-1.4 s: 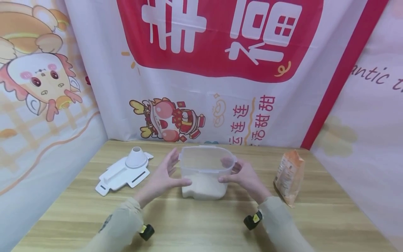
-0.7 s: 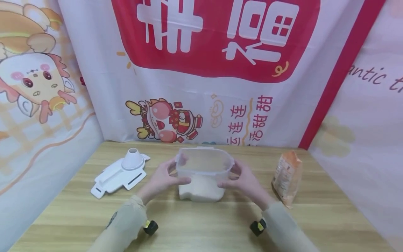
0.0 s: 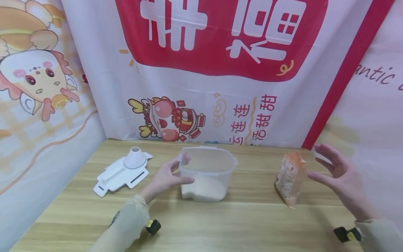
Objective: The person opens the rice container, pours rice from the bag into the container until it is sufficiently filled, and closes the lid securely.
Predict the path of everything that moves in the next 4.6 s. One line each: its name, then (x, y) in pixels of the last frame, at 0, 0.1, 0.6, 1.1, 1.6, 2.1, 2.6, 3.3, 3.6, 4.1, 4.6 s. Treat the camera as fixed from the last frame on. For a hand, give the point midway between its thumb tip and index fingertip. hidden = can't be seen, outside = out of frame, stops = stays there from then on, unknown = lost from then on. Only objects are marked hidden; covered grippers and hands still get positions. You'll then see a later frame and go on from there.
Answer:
orange and white rice bag: (290, 178) (290, 178) (290, 178) (290, 178) (291, 180) (291, 180) (291, 179) (291, 180) (287, 181) (278, 175) (269, 161)
right hand: (309, 161) (310, 161) (301, 174) (297, 174) (291, 177) (289, 179) (289, 178) (288, 178) (284, 176) (274, 170) (264, 157)

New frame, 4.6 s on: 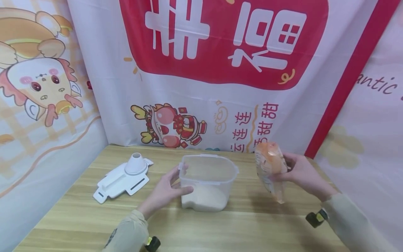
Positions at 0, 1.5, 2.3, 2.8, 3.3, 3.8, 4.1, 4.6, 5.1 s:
orange and white rice bag: (271, 169) (251, 158) (243, 157) (238, 157) (235, 158) (233, 159) (232, 161) stops
right hand: (266, 165) (243, 156) (236, 155) (232, 156) (226, 157) (224, 159) (223, 160) (220, 163) (221, 163)

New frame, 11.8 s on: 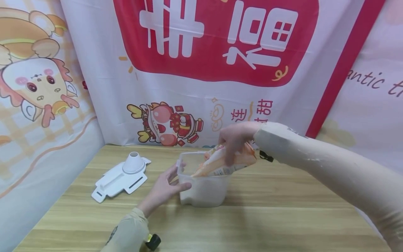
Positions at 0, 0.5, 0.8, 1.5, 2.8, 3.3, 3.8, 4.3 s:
orange and white rice bag: (224, 160) (224, 159) (224, 159) (224, 158) (222, 156) (221, 154) stops
right hand: (222, 159) (222, 158) (221, 157) (223, 156) (220, 153) (219, 152) stops

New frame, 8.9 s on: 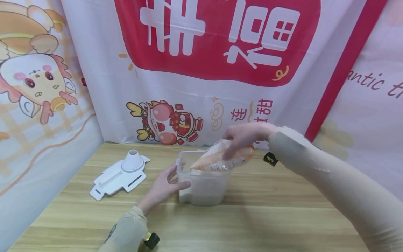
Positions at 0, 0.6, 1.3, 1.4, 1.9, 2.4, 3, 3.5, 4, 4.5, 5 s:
orange and white rice bag: (222, 156) (223, 155) (226, 149) (226, 148) (227, 147) (232, 147) (236, 148) (243, 149) (253, 154) (270, 165) (280, 170)
right hand: (219, 155) (219, 154) (222, 149) (221, 148) (224, 145) (231, 143) (236, 144) (244, 146) (254, 152) (274, 163) (282, 173)

